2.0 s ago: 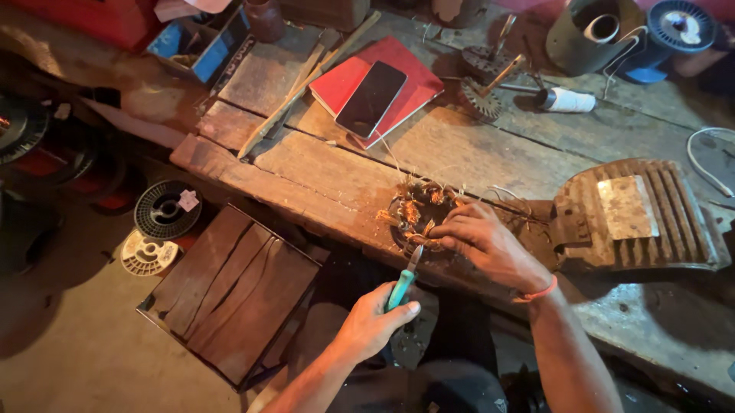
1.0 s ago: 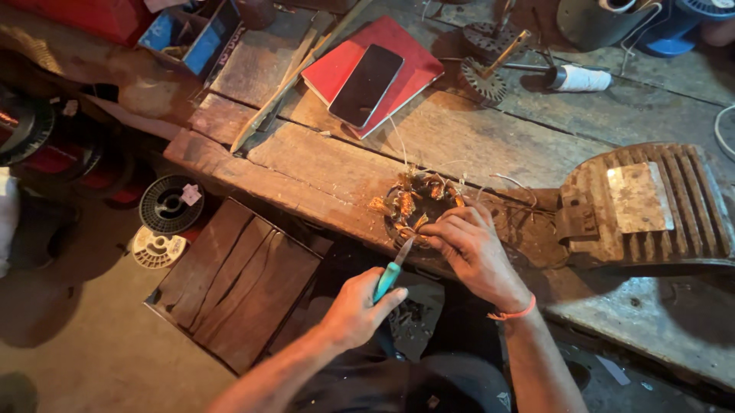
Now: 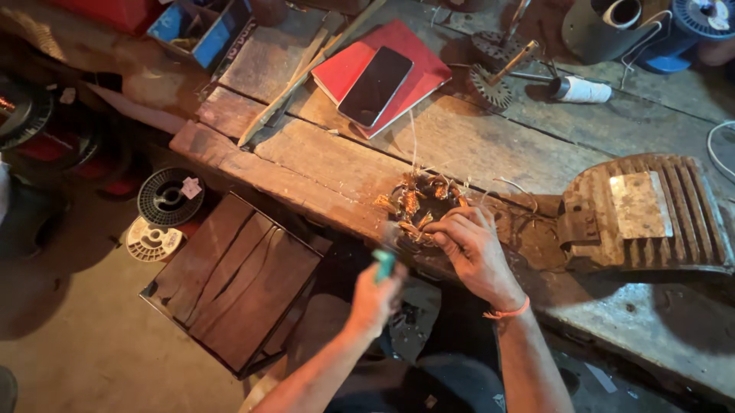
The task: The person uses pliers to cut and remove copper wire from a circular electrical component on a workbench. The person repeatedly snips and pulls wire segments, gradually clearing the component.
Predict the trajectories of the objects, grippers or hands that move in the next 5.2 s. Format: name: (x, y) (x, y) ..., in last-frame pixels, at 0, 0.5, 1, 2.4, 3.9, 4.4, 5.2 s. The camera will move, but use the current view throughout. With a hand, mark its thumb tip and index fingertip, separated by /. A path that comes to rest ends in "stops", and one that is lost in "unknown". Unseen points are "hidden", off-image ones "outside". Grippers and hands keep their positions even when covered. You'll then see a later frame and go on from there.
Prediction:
teal-handled cutting pliers: (385, 262) (396, 280) (390, 269) (396, 265) (381, 251) (393, 259) (394, 250)
left hand: (401, 272)/(402, 271) (408, 300)/(400, 297) (402, 282)/(395, 294) (415, 273)/(412, 280) (398, 264)/(378, 276) (407, 272)/(397, 263) (405, 270)/(387, 269)

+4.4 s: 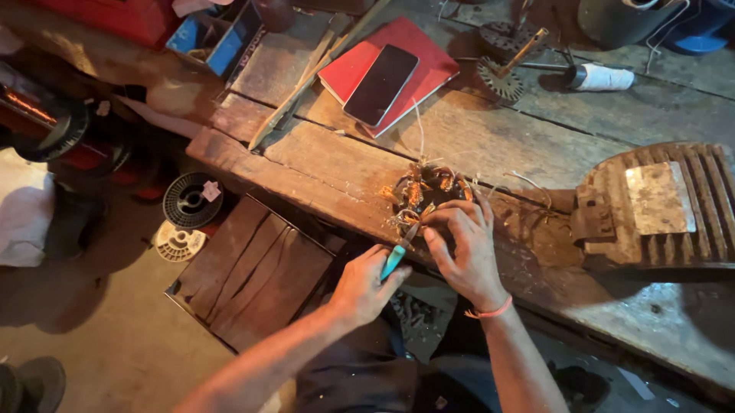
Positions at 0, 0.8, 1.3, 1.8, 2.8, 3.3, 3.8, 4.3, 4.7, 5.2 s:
teal-handled cutting pliers: (395, 257) (397, 249) (394, 250) (401, 252) (391, 267) (390, 256) (392, 255) (389, 262) (385, 273) (388, 300)
left hand: (409, 271)/(399, 261) (408, 268)/(390, 267) (404, 267)/(395, 269) (410, 266)/(413, 273) (402, 278)/(394, 292) (406, 269)/(381, 284) (410, 263)/(406, 260) (380, 260)/(408, 280) (382, 288)/(411, 276) (394, 311)/(406, 314)
right hand: (427, 231)/(427, 223) (431, 227)/(428, 220) (419, 236)/(426, 219) (423, 239)/(425, 221) (416, 241)/(425, 221) (414, 252)/(420, 225) (415, 251)/(423, 222) (414, 237)/(429, 219) (404, 207)/(425, 207) (450, 240)/(450, 204)

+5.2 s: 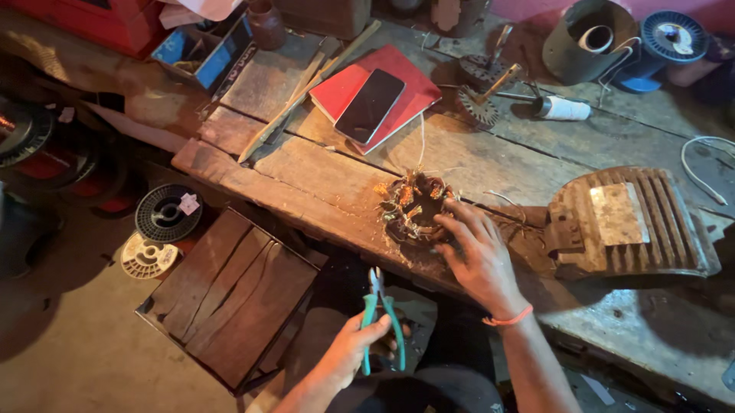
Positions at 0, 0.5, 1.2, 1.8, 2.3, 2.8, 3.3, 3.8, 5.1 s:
teal-handled cutting pliers: (379, 310) (373, 301) (388, 292) (393, 272) (387, 265) (376, 255) (369, 245) (349, 252) (409, 233)
left hand: (386, 319)/(397, 323) (385, 323)/(387, 313) (394, 314)/(377, 299) (397, 292)/(406, 289) (388, 280)/(398, 281) (382, 238)/(389, 269) (388, 237)/(378, 254) (363, 262)/(365, 264) (410, 245)/(404, 233)
right hand: (439, 248)/(439, 215) (418, 235)/(433, 227) (419, 236)/(428, 224) (422, 229)/(427, 231) (415, 240)/(429, 233) (418, 240)/(425, 231) (417, 236)/(424, 229) (417, 234)/(425, 231) (427, 244)/(428, 235)

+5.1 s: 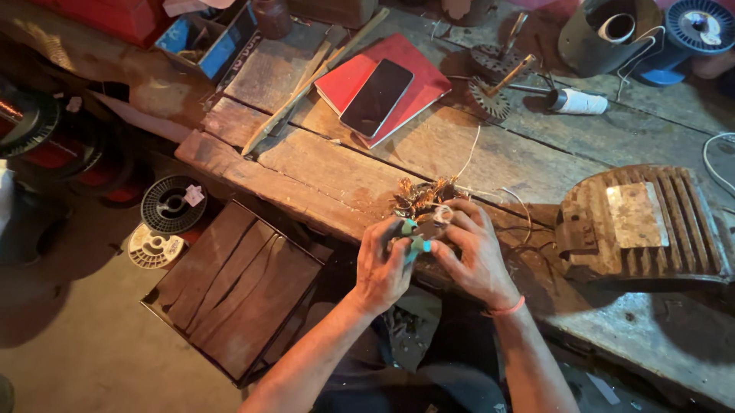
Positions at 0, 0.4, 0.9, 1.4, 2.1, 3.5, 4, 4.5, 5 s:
teal-handled cutting pliers: (415, 235) (416, 231) (362, 241) (399, 313) (397, 290) (441, 242) (453, 226) (388, 251) (402, 277)
round motor stator with copper windings: (427, 213) (429, 212) (431, 217) (435, 221) (435, 221) (441, 218) (444, 212) stops
thin piece of copper wire: hidden hidden hidden hidden (424, 287) (482, 251) (478, 327) hidden hidden
left hand: (416, 247)/(409, 236) (418, 241)/(413, 230) (387, 249)/(381, 237) (410, 342)/(420, 327) (408, 318)/(413, 303) (443, 261)/(435, 237) (452, 247)/(446, 231) (408, 278)/(409, 257) (404, 308)/(419, 280)
right hand: (433, 247)/(434, 238) (434, 239)/(437, 239) (438, 233)/(437, 238) (426, 271)/(428, 242) (425, 305)/(436, 301) (462, 253)/(485, 242) (474, 361)/(478, 369) outside (539, 374)/(546, 368)

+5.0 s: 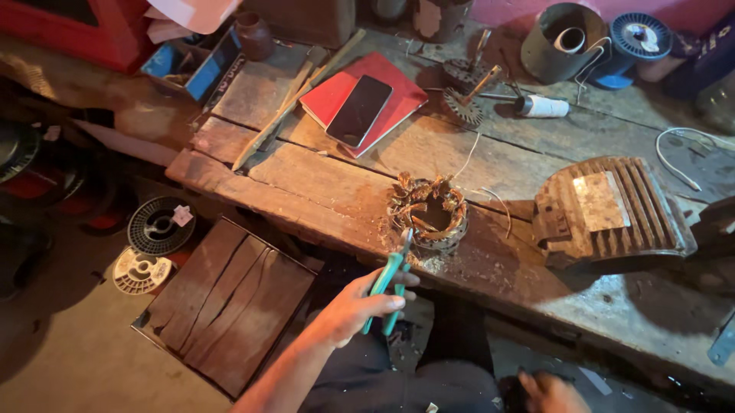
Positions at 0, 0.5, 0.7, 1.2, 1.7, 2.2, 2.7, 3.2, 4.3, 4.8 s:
teal-handled cutting pliers: (393, 273) (387, 259) (379, 249) (383, 238) (389, 242) (386, 242) (390, 251) (388, 248) (394, 249) (395, 254)
round motor stator with copper windings: (427, 215) (421, 212) (418, 206) (424, 206) (419, 207) stops
left hand: (397, 300)/(408, 275) (392, 275)/(404, 269) (385, 262)/(395, 267) (413, 236)/(400, 256) (392, 266)/(388, 253) (389, 261)/(373, 264) (397, 267)/(382, 259) (393, 271)/(370, 271) (403, 268)/(396, 271) (406, 270)/(391, 281)
right hand: (527, 362)/(534, 356) (425, 226)/(428, 216) (424, 228)/(427, 225) (428, 227)/(430, 229) (426, 229)/(427, 224) (423, 228)/(425, 223) (422, 234)/(420, 226) (423, 226)/(422, 222) stops

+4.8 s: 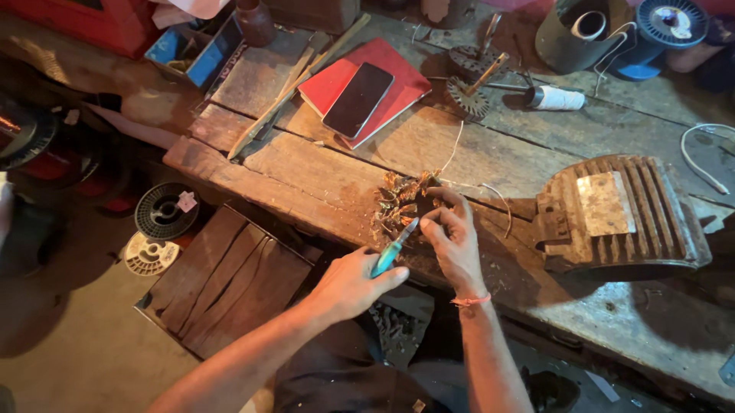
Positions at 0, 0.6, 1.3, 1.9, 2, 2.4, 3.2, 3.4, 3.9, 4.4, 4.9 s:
teal-handled cutting pliers: (390, 254) (383, 262) (379, 260) (388, 254) (387, 256) (386, 255) (350, 273) (371, 287) (393, 271) (388, 257) (390, 248)
left hand: (401, 271)/(386, 280) (395, 273)/(393, 281) (395, 278)/(395, 276) (402, 270)/(375, 264) (400, 272)/(375, 256) (394, 266)/(386, 260) (366, 273)/(369, 281) (384, 293)/(375, 288) (401, 295)/(412, 283) (402, 273)/(405, 271) (398, 268)/(370, 240)
right hand: (423, 223)/(421, 226) (422, 221)/(421, 224) (422, 217)/(423, 224) (422, 219)/(425, 226) (422, 219)/(425, 225) (419, 220)/(423, 226) (410, 229)/(427, 229) (415, 231)/(427, 228) (430, 238)/(423, 227) stops

